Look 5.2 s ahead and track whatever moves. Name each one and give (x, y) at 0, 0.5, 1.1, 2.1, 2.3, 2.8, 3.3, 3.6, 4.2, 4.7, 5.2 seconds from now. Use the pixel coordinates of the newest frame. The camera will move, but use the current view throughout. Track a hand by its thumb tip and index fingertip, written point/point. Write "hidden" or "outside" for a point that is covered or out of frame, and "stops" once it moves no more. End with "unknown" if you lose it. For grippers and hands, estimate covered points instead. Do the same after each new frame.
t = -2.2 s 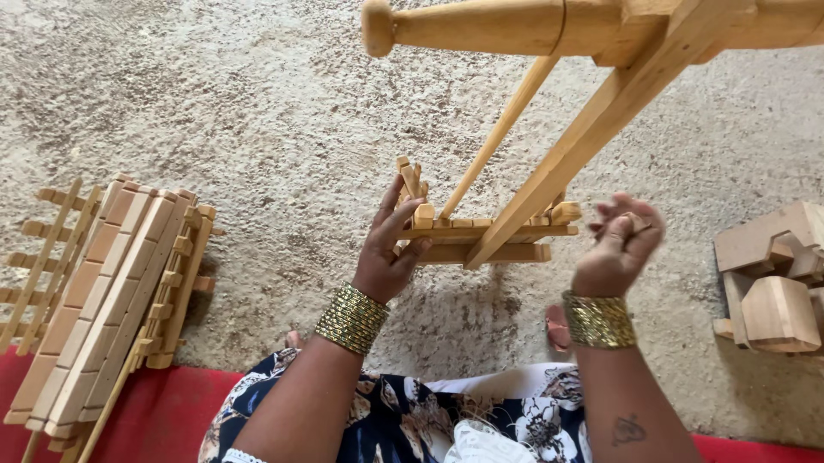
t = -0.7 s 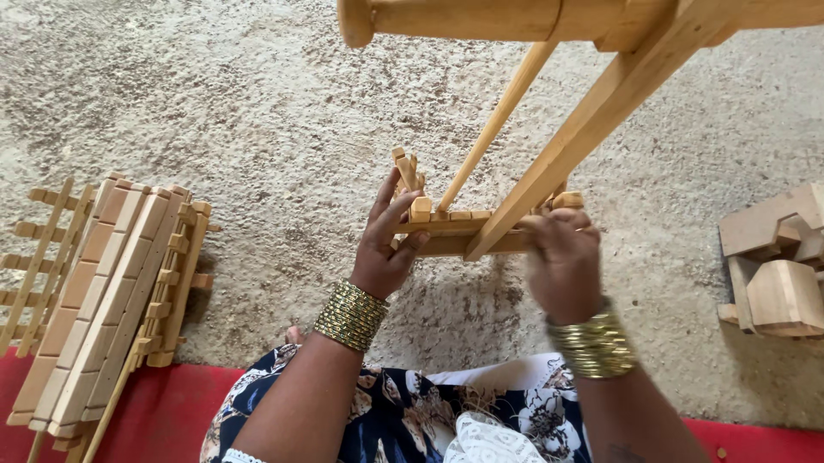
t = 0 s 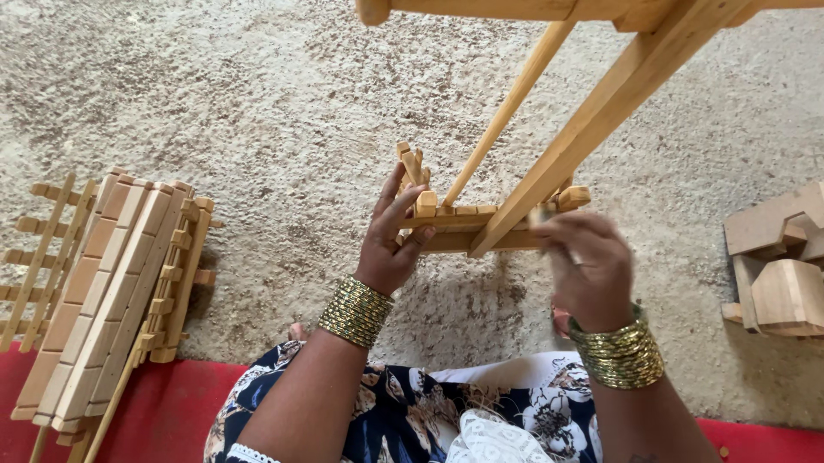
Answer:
wooden model bullock cart with yoke: (500, 212) (492, 209) (461, 202) (472, 219) (471, 214) (463, 196) (460, 196) (442, 182) (433, 183) (449, 182) (446, 179)
small piece of sandpaper: (538, 217) (519, 210) (498, 203) (537, 243) (528, 241) (505, 235) (481, 229) (456, 221) (440, 206) (453, 218) (444, 225)
left hand: (436, 225)/(429, 181) (424, 225)/(417, 183) (405, 219)/(397, 181) (420, 235)/(411, 198) (419, 230)/(409, 193) (404, 214)/(394, 173) (410, 212)/(397, 171) (391, 200)/(379, 157) (374, 208)/(362, 165) (382, 210)/(372, 168) (380, 211)/(370, 167)
right hand: (538, 232)/(534, 234) (526, 237)/(519, 235) (494, 217)/(494, 215) (536, 242)/(533, 236) (515, 241)/(512, 235) (462, 229)/(462, 220) (488, 226)/(492, 224) (426, 223)/(451, 201) (423, 205)/(443, 208) (433, 212)/(449, 216) (421, 225)/(439, 222)

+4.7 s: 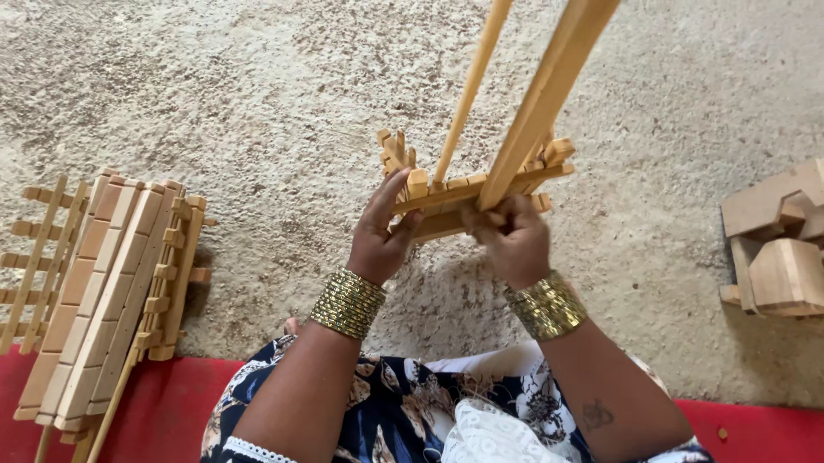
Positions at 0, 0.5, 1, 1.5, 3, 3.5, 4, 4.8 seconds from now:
wooden model bullock cart with yoke: (489, 181) (487, 179) (487, 177) (479, 173) (471, 188) (454, 211) (439, 203) (443, 200)
small piece of sandpaper: (493, 219) (482, 226) hidden hidden hidden (505, 250) (469, 257) (402, 270)
left hand: (420, 212)/(410, 169) (418, 214)/(407, 168) (415, 214)/(408, 168) (411, 212)/(400, 164) (399, 223)/(386, 175) (387, 234)/(370, 186) (369, 233)/(350, 180) (375, 229)/(361, 178)
right hand: (472, 213)/(489, 217) (458, 227)/(476, 223) (442, 232)/(460, 229) (414, 250)/(403, 230) (398, 275)/(382, 272) (510, 231)/(506, 224) (349, 264)/(352, 257) (385, 243)/(393, 238)

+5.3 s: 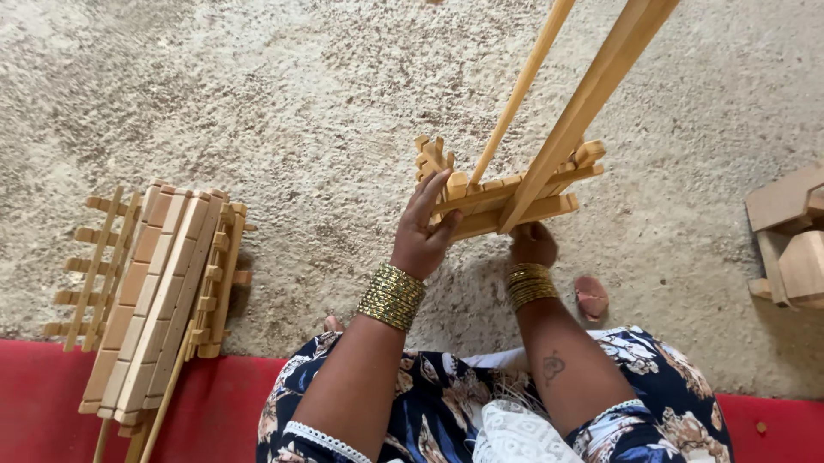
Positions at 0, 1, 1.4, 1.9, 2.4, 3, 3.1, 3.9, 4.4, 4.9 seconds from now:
small piece of sandpaper: hidden hidden hidden hidden hidden hidden hidden hidden (571, 169) (612, 204)
left hand: (461, 212)/(451, 168) (460, 212)/(449, 167) (456, 215)/(444, 170) (451, 212)/(440, 170) (449, 208)/(439, 165) (433, 195)/(438, 163) (434, 196)/(439, 164) (438, 203)/(434, 166) stops
right hand: (521, 202)/(516, 204) (470, 243)/(459, 215) (448, 249)/(441, 230) (453, 235)/(450, 227) (423, 241)/(427, 228) (460, 217)/(453, 201) (453, 220)/(447, 207) (536, 199)/(534, 174) (579, 179)/(578, 171) (582, 191)/(603, 181)

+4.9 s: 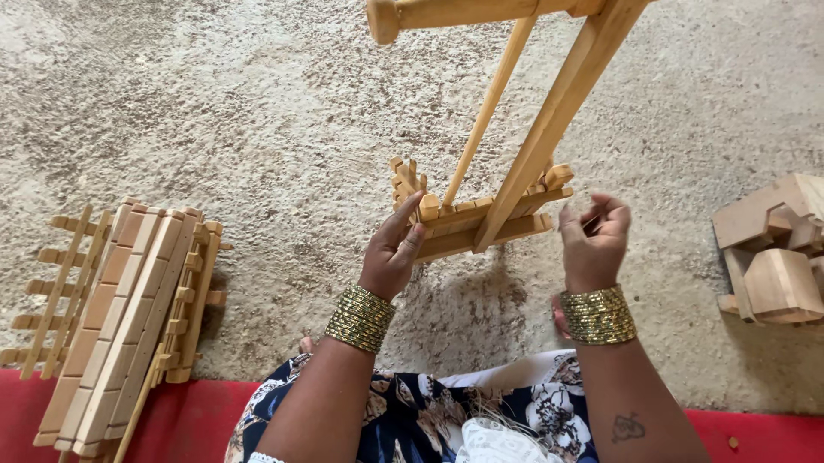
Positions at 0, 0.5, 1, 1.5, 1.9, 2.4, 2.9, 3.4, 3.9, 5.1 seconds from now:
small piece of sandpaper: (591, 223) (547, 228) (544, 221) (538, 230) (533, 236) (552, 233) (525, 237) hidden hidden (517, 235)
right hand: (562, 210)/(582, 200) (547, 221)/(557, 202) (549, 219)/(553, 193) (535, 223)/(546, 213) (532, 219)/(534, 206) (551, 216)/(544, 207) (540, 227)/(530, 215) (544, 227)/(527, 215) (538, 230)/(519, 222) (521, 237)/(511, 229)

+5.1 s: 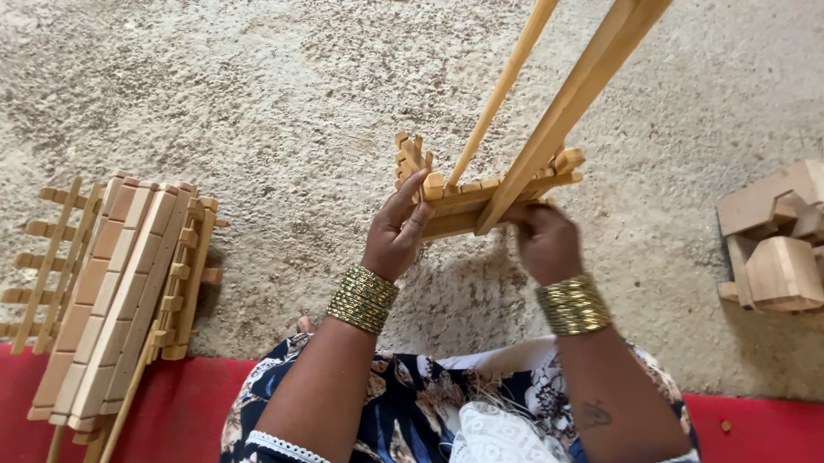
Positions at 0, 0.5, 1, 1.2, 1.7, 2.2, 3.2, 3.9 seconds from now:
wooden model bullock cart with yoke: (502, 183) (503, 182) (503, 179) (502, 177) (497, 173) (502, 155) (487, 165) (488, 167)
small piece of sandpaper: (516, 215) (522, 203) (528, 189) (530, 178) (537, 138) (490, 172) (499, 167) (443, 203)
left hand: (428, 208)/(424, 172) (430, 203)/(426, 167) (431, 206)/(425, 167) (432, 206)/(424, 166) (426, 204)/(422, 165) (422, 199)/(418, 158) stops
right hand: (520, 216)/(511, 208) (489, 211)/(491, 208) (513, 200)/(511, 200) (488, 225)/(485, 220) (525, 144)/(511, 140) (481, 175)/(476, 169) (496, 181)/(490, 176) (471, 217)/(449, 202)

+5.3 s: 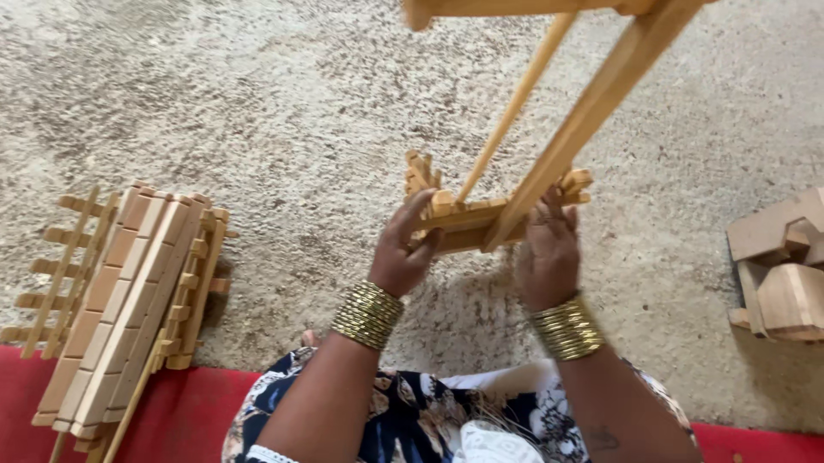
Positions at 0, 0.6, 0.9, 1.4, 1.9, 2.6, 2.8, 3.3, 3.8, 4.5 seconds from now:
wooden model bullock cart with yoke: (511, 206) (507, 205) (508, 219) (451, 224) (399, 223) (393, 219) (383, 215) (375, 221) (376, 210) (404, 196)
small piece of sandpaper: (551, 197) (576, 175) (557, 188) (522, 212) (486, 236) (486, 225) (469, 238) (468, 263) hidden hidden
left hand: (440, 233)/(437, 193) (440, 230)/(427, 191) (438, 227)/(427, 209) (405, 207)/(390, 179) (325, 196)/(326, 175) (371, 221)/(312, 167) (387, 212)/(320, 176) (369, 216)/(323, 185) (370, 232)/(326, 174) (367, 231)/(340, 148)
right hand: (547, 210)/(541, 186) (594, 199)/(585, 182) (619, 199)/(614, 180) (562, 245)/(559, 222) (492, 267)/(484, 245) (504, 265)/(486, 254) (485, 271)/(462, 261) (503, 268)/(487, 272) (473, 276)/(451, 274) (465, 274)/(464, 282)

